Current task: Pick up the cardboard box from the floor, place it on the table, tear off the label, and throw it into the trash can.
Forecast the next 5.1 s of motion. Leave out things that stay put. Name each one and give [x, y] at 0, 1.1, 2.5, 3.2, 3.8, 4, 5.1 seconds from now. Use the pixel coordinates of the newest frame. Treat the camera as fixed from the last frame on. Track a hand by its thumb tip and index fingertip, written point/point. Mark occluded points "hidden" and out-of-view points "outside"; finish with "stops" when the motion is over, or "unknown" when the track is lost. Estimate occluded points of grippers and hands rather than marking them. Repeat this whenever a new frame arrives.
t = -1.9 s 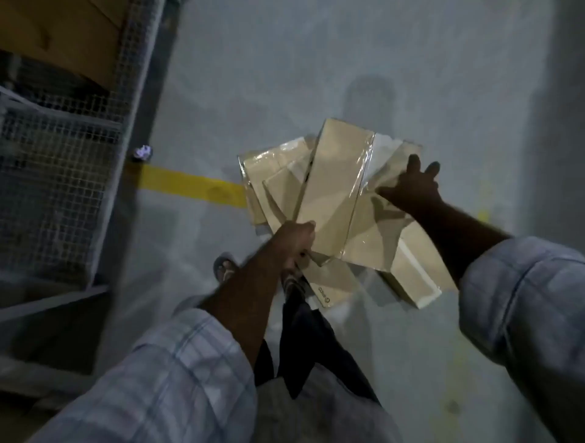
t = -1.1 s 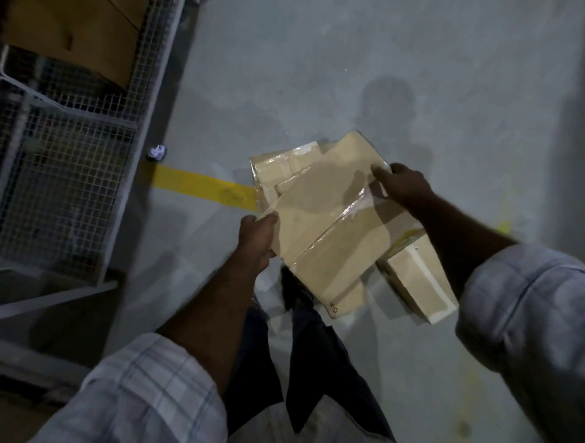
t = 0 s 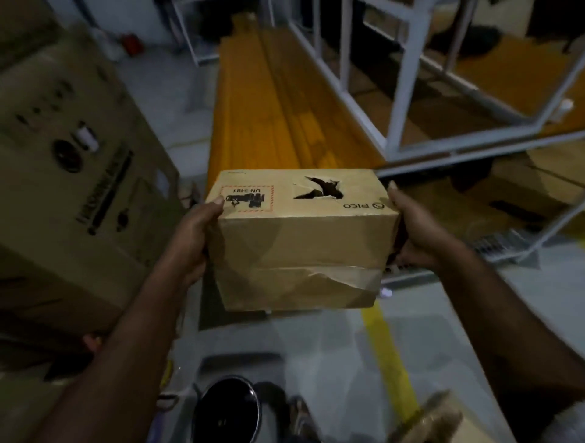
cardboard box with torn patches: [300, 237] [278, 122] [253, 110] [291, 104] [308, 74] [313, 75] [312, 52]
left hand: [224, 200]/[236, 202] [222, 75]/[222, 98] [222, 81]/[220, 102] [251, 63]/[253, 53] [302, 28]/[287, 33] [289, 36]/[275, 31] [263, 45]/[258, 29]
right hand: [389, 183]/[364, 200] [321, 74]/[325, 75] [286, 75]/[281, 62] [337, 81]/[335, 91] [300, 41]/[302, 36] [316, 45]/[314, 41] [282, 9]/[283, 16]

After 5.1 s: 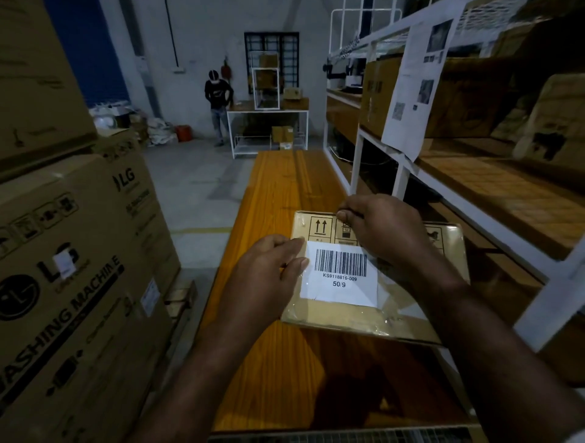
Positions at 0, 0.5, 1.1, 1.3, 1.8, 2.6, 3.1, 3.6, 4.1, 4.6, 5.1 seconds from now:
white barcode label: [340, 274] [340, 274] [340, 275] [342, 278] [342, 278] [344, 282] [346, 283] [345, 283] [346, 280] [348, 287] [348, 286]
left hand: [303, 256]/[299, 229] [301, 235]/[297, 237] [306, 243]/[303, 229] [307, 244]/[308, 239] [323, 249]/[316, 239] [324, 245]/[322, 229] [338, 253]/[336, 261] [338, 255]/[333, 263] [349, 265]/[337, 230] [365, 256]/[363, 223] [365, 256]/[363, 261]
right hand: [337, 209]/[336, 214] [338, 209]/[340, 215] [339, 208]/[340, 211] [341, 209]/[340, 212] [341, 208]/[339, 209] [370, 205]/[367, 204] [366, 250]/[362, 234] [359, 258]/[352, 236] [354, 251]/[352, 244] [392, 245]/[375, 227] [379, 262]/[374, 252]

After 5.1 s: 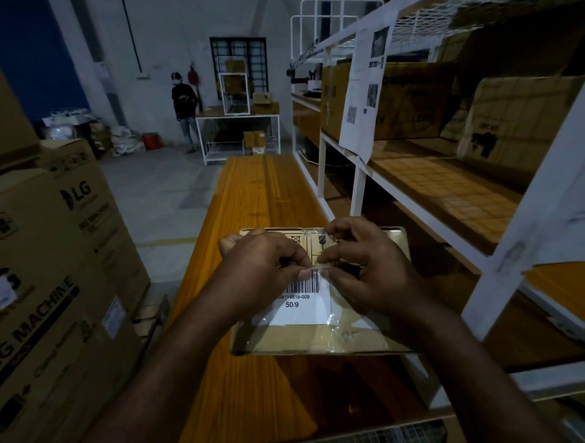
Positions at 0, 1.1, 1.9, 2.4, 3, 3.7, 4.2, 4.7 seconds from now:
cardboard box with torn patches: [322, 292] [317, 284] [319, 284] [316, 284] [314, 280] [313, 277] [316, 275] [321, 266]
white barcode label: [296, 295] [289, 288] [289, 287] [285, 285] [282, 277] [291, 262] [244, 176] [284, 170]
left hand: [310, 264]/[306, 269] [307, 275]/[303, 268] [273, 284]/[283, 271] [269, 283]/[273, 274] [259, 294]/[267, 260] [266, 280]/[266, 277] [225, 202]/[234, 213] [269, 189]/[273, 185]
right hand: [324, 269]/[320, 258] [316, 286]/[318, 268] [317, 284]/[321, 284] [307, 303]/[306, 282] [306, 282]/[307, 278] [312, 275]/[305, 265] [315, 267]/[314, 250] [309, 261]/[314, 256]

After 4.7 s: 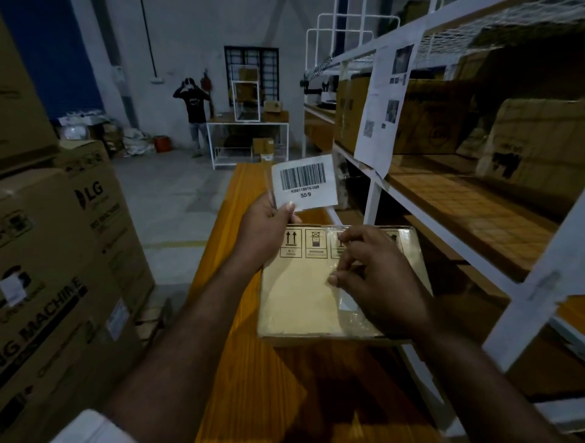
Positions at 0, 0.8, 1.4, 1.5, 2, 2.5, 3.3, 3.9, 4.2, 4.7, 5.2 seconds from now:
cardboard box with torn patches: [340, 283] [336, 271] [343, 281] [342, 277] [345, 276] [344, 279] [350, 273] [352, 275] [350, 267] [349, 284] [343, 288]
white barcode label: [304, 184] [291, 184] [304, 188] [302, 186] [300, 185] [300, 185] [301, 186] [309, 189] [300, 185] [305, 190] [301, 192]
left hand: [288, 202]/[293, 198] [275, 194]/[279, 192] [287, 196]/[288, 194] [285, 195]/[286, 193] [282, 194]/[283, 192] [283, 194]/[284, 195] [286, 195]/[286, 195] [290, 196]/[291, 194] [285, 194]/[283, 195] [288, 199]/[287, 198] [285, 200]/[285, 200]
right hand: [329, 278]/[335, 273] [279, 279]/[288, 269] [251, 322]/[291, 265] [268, 334]/[295, 295] [266, 352]/[298, 286] [276, 302]/[311, 244] [252, 340]/[304, 301] [273, 283]/[326, 241] [255, 346]/[306, 293] [243, 314]/[283, 269] [253, 311]/[287, 262]

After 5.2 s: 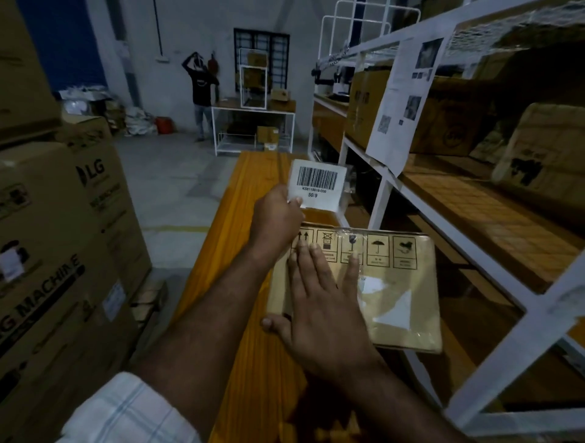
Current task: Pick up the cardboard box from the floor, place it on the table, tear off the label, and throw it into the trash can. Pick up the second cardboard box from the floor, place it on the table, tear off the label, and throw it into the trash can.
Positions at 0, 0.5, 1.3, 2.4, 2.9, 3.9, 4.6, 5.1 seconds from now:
cardboard box with torn patches: [356, 288] [352, 287] [349, 288] [295, 329] stops
white barcode label: [316, 185] [320, 187] [317, 188] [239, 321] outside outside outside outside
left hand: [299, 193]/[299, 192] [302, 193]/[301, 191] [297, 196]/[296, 193] [217, 330]/[223, 335] outside outside outside outside
right hand: [263, 305]/[298, 257] [333, 256]/[340, 262] [287, 299]/[320, 225] [253, 307]/[258, 301] outside outside outside outside

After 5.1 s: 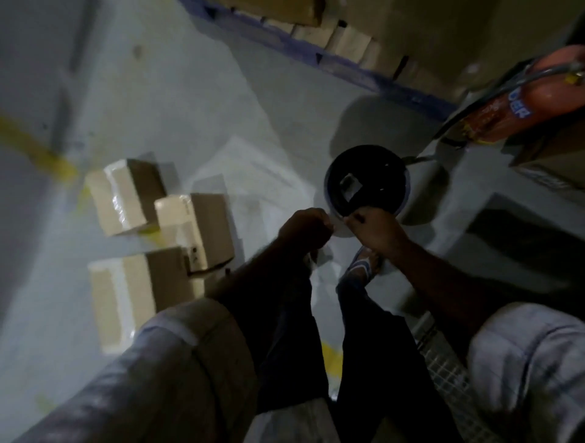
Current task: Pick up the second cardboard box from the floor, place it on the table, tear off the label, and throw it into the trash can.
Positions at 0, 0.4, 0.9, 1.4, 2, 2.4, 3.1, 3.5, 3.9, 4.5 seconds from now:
taped PICO cardboard box: [139, 297] [139, 297] [139, 297] [135, 299] [52, 282] outside hidden hidden hidden hidden
left hand: [332, 225]/[325, 230] [189, 287]/[194, 305] [105, 349]/[106, 373] [132, 342]/[132, 344] outside outside unknown
right hand: [347, 217]/[353, 228] [224, 263]/[251, 274] [120, 320]/[136, 321] [130, 286]/[135, 259] outside unknown

